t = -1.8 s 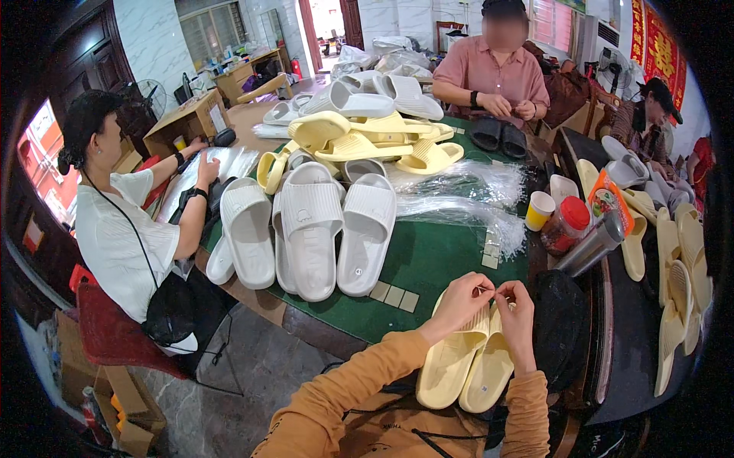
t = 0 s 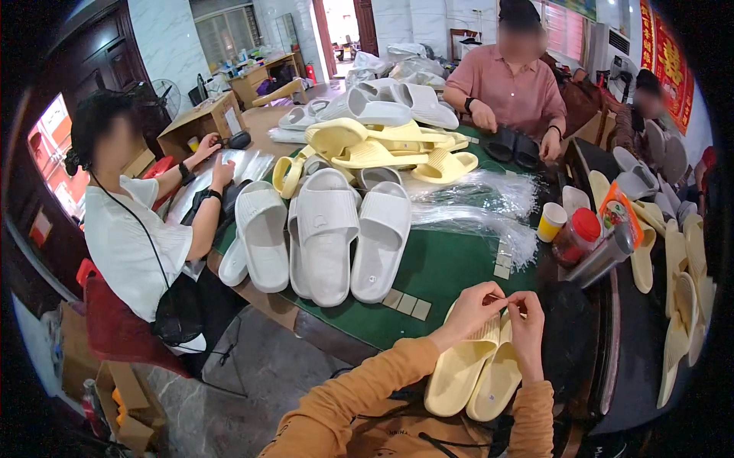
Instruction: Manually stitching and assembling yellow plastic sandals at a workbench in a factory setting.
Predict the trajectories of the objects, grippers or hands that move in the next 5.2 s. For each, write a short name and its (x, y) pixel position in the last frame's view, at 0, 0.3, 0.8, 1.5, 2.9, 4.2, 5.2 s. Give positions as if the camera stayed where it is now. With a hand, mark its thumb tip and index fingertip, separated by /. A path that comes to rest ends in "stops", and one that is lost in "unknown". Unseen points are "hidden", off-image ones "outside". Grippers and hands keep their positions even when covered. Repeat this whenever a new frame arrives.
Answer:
thin clear plastic tie: (507, 300) (507, 300) (510, 299) (519, 301) (503, 302) (506, 300) (493, 294)
left hand: (504, 301)/(501, 298) (505, 301)/(501, 298) (508, 300)/(504, 298) (516, 303)/(510, 301) (502, 304)/(498, 300) (501, 301)/(499, 298) (485, 288)/(484, 288)

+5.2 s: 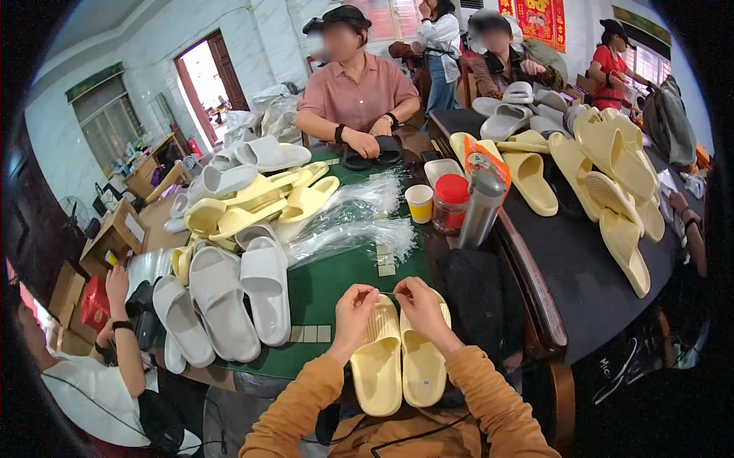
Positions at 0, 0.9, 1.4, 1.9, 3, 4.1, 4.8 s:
thin clear plastic tie: (387, 293) (390, 296) (398, 293) stops
left hand: (376, 292)/(376, 292) (382, 292)/(381, 293) (395, 294)/(392, 292) (397, 294)/(394, 293) (393, 292)/(390, 289) (392, 291)/(388, 289) (398, 294)/(397, 292)
right hand: (399, 296)/(399, 291) (399, 298)/(401, 294) (403, 298)/(403, 292) (407, 296)/(406, 291) (409, 296)/(410, 291) (414, 295)/(415, 290) (408, 298)/(408, 292)

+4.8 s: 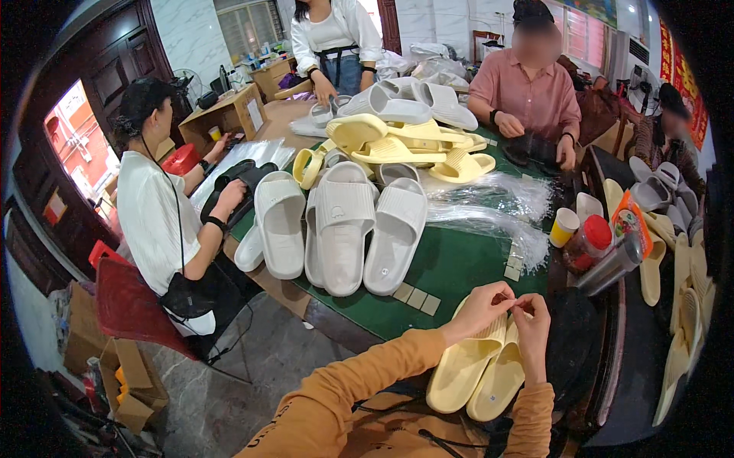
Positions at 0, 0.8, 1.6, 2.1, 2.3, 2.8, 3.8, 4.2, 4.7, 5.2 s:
thin clear plastic tie: (515, 301) (506, 295) (504, 287) (501, 296) (503, 297) (505, 297) (497, 292) (502, 293) (509, 294) (511, 295)
left hand: (512, 301)/(510, 299) (498, 291)/(499, 289) (492, 283)/(493, 287) (496, 293)/(497, 291) (498, 293)/(498, 295) (501, 290)/(501, 294) (503, 298)/(502, 298) (501, 293)/(502, 297) (499, 287)/(500, 292) (501, 293)/(501, 292)

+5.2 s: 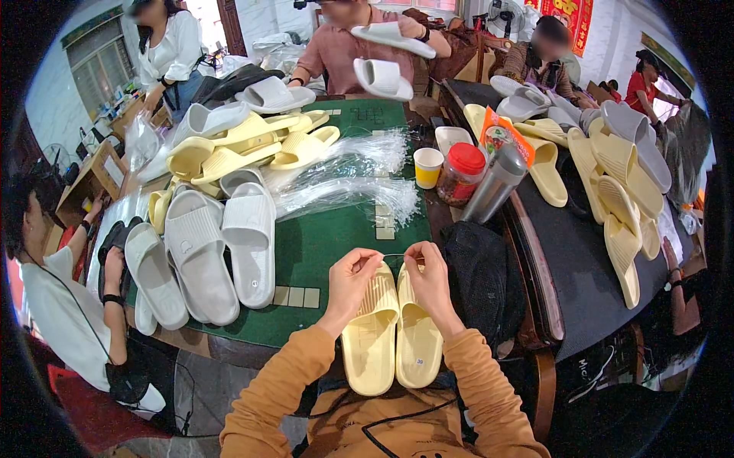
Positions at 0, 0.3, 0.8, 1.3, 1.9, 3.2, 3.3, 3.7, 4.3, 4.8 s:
thin clear plastic tie: (392, 255) (392, 261) (393, 260) (391, 259) (381, 255) (413, 232) (415, 232) (417, 231) (415, 233) (487, 215)
left hand: (379, 258)/(380, 257) (384, 261)/(385, 262) (383, 261)/(384, 263) (379, 259)/(382, 259) (367, 255)/(371, 258) (384, 272)/(389, 264) (391, 277)/(393, 264) (405, 303)/(406, 279) (401, 355)/(410, 327) (401, 355)/(404, 328)
right hand: (407, 258)/(410, 255) (399, 263)/(402, 260) (400, 263)/(403, 258) (401, 264)/(403, 257) (395, 263)/(396, 257) (418, 244)/(418, 245) (419, 245)/(420, 245) (420, 246)/(421, 244) (421, 247)/(422, 244) (490, 239)/(491, 233)

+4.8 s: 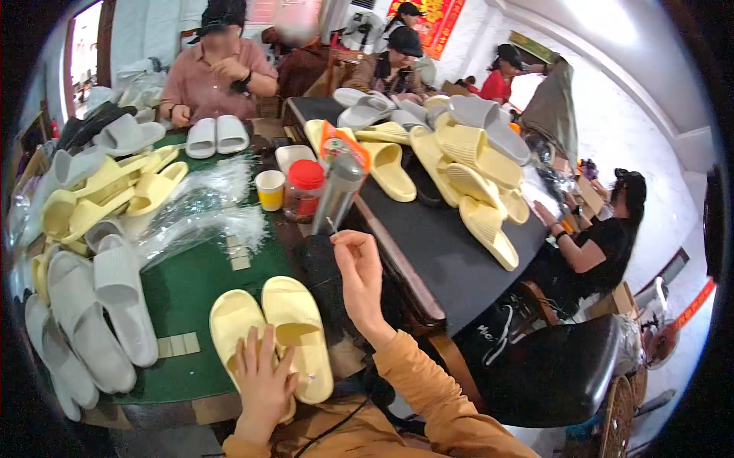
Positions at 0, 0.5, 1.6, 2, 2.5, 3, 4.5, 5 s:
yellow slide sandal with size sticker: (297, 338) (300, 337) (300, 337) (301, 338) (299, 338) (301, 338) (304, 336) (298, 366)
thin clear plastic tie: (333, 227) hidden hidden hidden hidden (471, 254) hidden hidden
pair of yellow slide sandals: (482, 157) (482, 157) (506, 163) (471, 243) (460, 252) (452, 258) (448, 268) (445, 269)
left hand: (297, 376)/(288, 350) (293, 379)/(285, 350) (293, 379)/(284, 352) (292, 378)/(284, 352) (292, 378)/(284, 351) (293, 378)/(285, 351) (313, 368)/(293, 339) (283, 386)/(284, 358)
right hand: (340, 249)/(340, 243) (526, 243)/(525, 241) (549, 197)/(544, 199) (523, 269)/(517, 251) (499, 277)/(505, 261) (468, 244)/(470, 238) (467, 260)/(476, 250) (462, 258)/(471, 252)

